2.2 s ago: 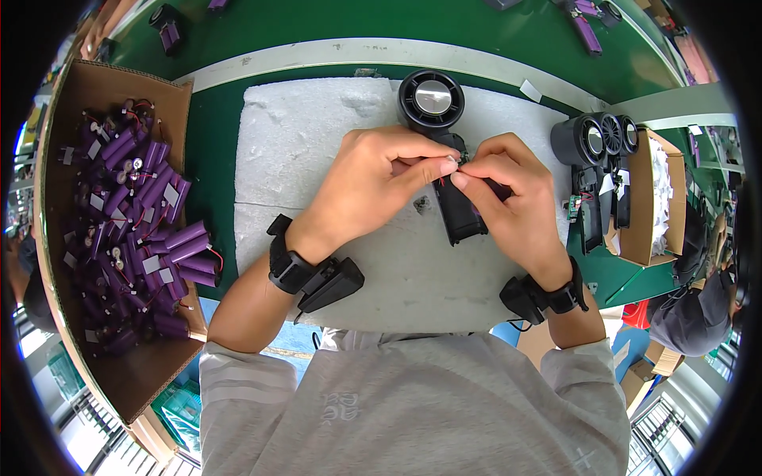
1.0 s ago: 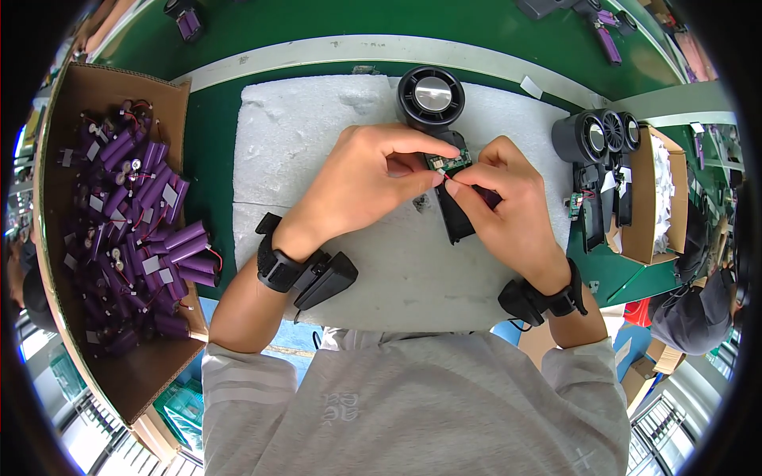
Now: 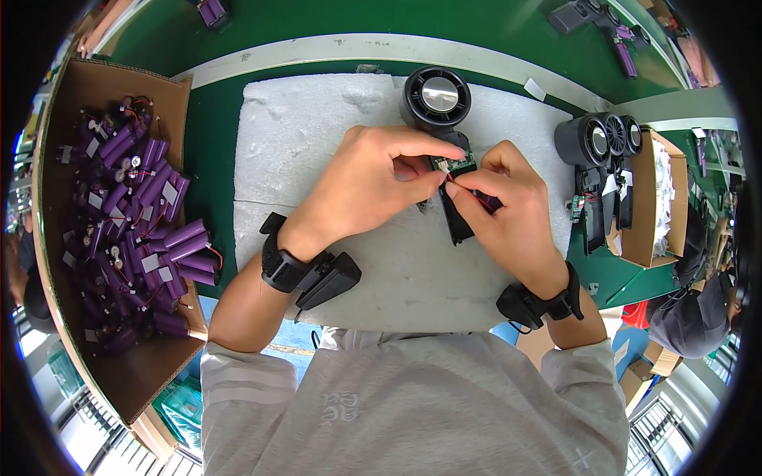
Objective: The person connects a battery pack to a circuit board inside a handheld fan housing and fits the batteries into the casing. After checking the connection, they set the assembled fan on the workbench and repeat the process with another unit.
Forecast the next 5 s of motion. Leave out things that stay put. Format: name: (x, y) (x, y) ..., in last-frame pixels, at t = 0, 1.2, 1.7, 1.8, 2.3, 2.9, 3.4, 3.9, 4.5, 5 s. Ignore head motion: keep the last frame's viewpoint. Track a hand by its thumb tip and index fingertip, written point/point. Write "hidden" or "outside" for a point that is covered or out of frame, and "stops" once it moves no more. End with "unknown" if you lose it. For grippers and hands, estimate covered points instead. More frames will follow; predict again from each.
black handheld fan housing: (452, 150) (453, 146) (455, 169) (454, 170) (452, 169) (454, 170) (421, 127) stops
purple battery pack: (489, 201) (489, 203) (484, 226) (483, 225) (483, 231) (483, 231) (475, 177) (471, 178) stops
left hand: (430, 179)/(455, 155) (429, 174)/(456, 150) (431, 190)/(464, 172) (432, 192)/(464, 173) (435, 194)/(462, 175) (433, 192)/(459, 174) (405, 151)/(430, 128) stops
right hand: (456, 188)/(461, 180) (454, 191)/(457, 182) (460, 192)/(466, 168) (459, 190)/(465, 162) (453, 195)/(462, 164) (455, 195)/(462, 166) (472, 191)/(473, 158) (479, 196)/(485, 181) (484, 194)/(487, 186) (483, 196)/(486, 189)

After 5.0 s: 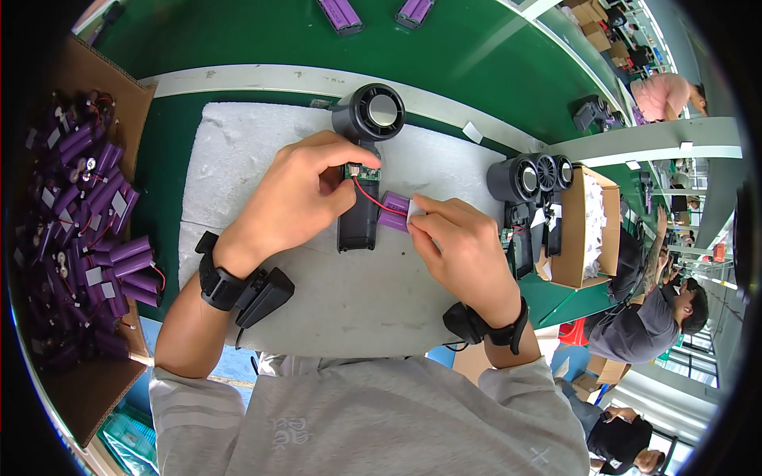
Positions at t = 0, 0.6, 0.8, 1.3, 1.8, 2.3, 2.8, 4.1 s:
black handheld fan housing: (363, 165) (363, 166) (363, 164) (366, 163) (365, 162) (366, 165) (369, 166) (368, 182)
purple battery pack: (405, 213) (404, 213) (401, 212) (405, 213) (404, 210) (410, 214) (413, 210) (392, 248)
left hand: (346, 185)/(372, 164) (346, 186)/(373, 163) (348, 184)/(375, 160) (350, 180)/(377, 159) (356, 183)/(376, 157) (356, 184)/(377, 160) (356, 183)/(377, 162) (365, 199)/(381, 177)
right hand: (418, 229)/(420, 223) (417, 228)/(421, 227) (420, 225)/(425, 225) (423, 220)/(425, 213) (429, 216)/(431, 210) (615, 205)/(614, 196) (412, 217)/(401, 174) (401, 286)/(388, 209)

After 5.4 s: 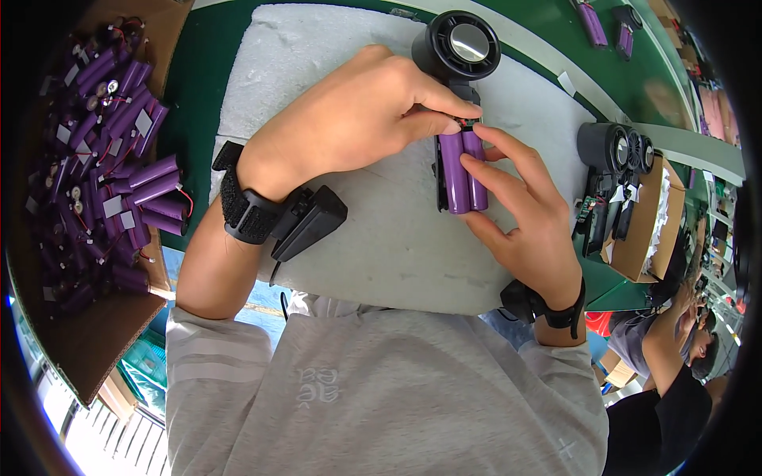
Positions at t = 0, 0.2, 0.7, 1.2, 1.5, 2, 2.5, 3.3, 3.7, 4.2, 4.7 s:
black handheld fan housing: (456, 109) (458, 108) (460, 108) (472, 135) (477, 136) (485, 121) outside stops
purple battery pack: (463, 170) (465, 168) (463, 167) (471, 193) (476, 193) (483, 176) outside stops
black handheld fan housing: (598, 187) (598, 187) (598, 187) (598, 187) (598, 187) (598, 187) (598, 187) (575, 175) (564, 169) (466, 120) (496, 136)
purple battery pack: hidden hidden hidden hidden hidden hidden hidden (160, 161) (97, 160) (163, 89) (584, 108)
left hand: (450, 123)/(471, 107) (447, 126)/(469, 109) (452, 147)/(470, 109) (461, 170)/(486, 137) (464, 171)/(487, 140) (465, 151)/(489, 117) (409, 56)/(407, 32) (166, 181)/(164, 135) (107, 159)/(98, 132) (116, 75)/(136, 49) (493, 145)/(522, 91)
right hand: (468, 210)/(463, 163) (471, 206)/(470, 168) (463, 200)/(477, 156) (469, 165)/(485, 145) (475, 175)/(488, 163) (475, 204)/(480, 143) (520, 130)/(538, 83) (564, 203)/(600, 173) (559, 200)/(585, 180) (454, 142)/(493, 114) (561, 112)/(526, 115)

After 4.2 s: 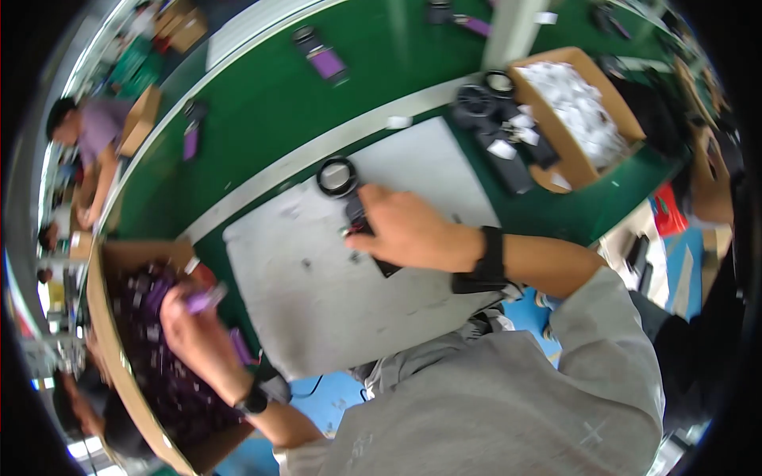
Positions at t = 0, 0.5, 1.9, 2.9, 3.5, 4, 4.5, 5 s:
purple battery pack: (200, 301) (383, 143) (393, 227) (397, 226) (390, 223) (402, 225) stops
left hand: (175, 302)/(176, 288) (354, 227)/(333, 188) (360, 240)/(353, 219) (355, 245)/(355, 227) (344, 219)/(355, 225) (346, 224)/(356, 229) (347, 230)/(355, 228) (351, 236)/(356, 230)
right hand: (352, 237)/(367, 196) (359, 173)/(362, 188) (377, 226)/(380, 216) (372, 239)/(371, 217) (371, 239)/(369, 213) (376, 232)/(379, 223) (371, 227)/(365, 219) (368, 231)/(368, 223)

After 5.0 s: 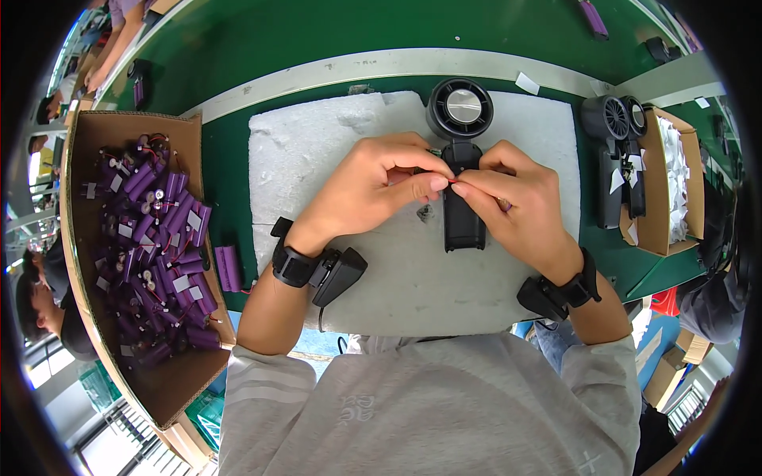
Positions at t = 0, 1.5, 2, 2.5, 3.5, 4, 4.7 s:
purple battery pack: (502, 205) (495, 203) (499, 197) (502, 188) (515, 189) (516, 193) (518, 186)
left hand: (440, 185)/(446, 180) (431, 187)/(444, 163) (435, 182)/(458, 154) (440, 177)/(452, 154) (450, 187)/(460, 156) stops
right hand: (460, 189)/(464, 178) (459, 189)/(463, 184) (461, 177)/(471, 159) (460, 174)/(474, 146) (478, 180)/(484, 164) (483, 184)/(478, 167) (482, 170)/(481, 153)

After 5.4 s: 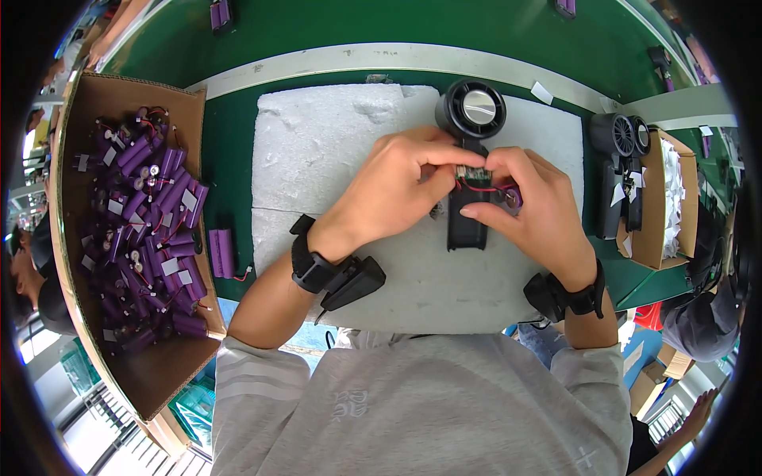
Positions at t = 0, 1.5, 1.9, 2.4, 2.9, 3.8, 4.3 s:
black handheld fan housing: (469, 163) (450, 140) stops
purple battery pack: (512, 196) (497, 185) (498, 186) (499, 185) (503, 183) (503, 194) (502, 215)
white adhesive backing paper: hidden (508, 182) (508, 182) (505, 180) (518, 133) (534, 43) (534, 43)
left hand: (441, 171)/(473, 157) (434, 164)/(460, 141) unknown
right hand: (477, 202)/(487, 161) (514, 200)/(515, 191) (512, 204)/(516, 198) (518, 196)/(525, 190) (537, 164)/(545, 167) (497, 204)/(484, 159) (517, 269)/(478, 163)

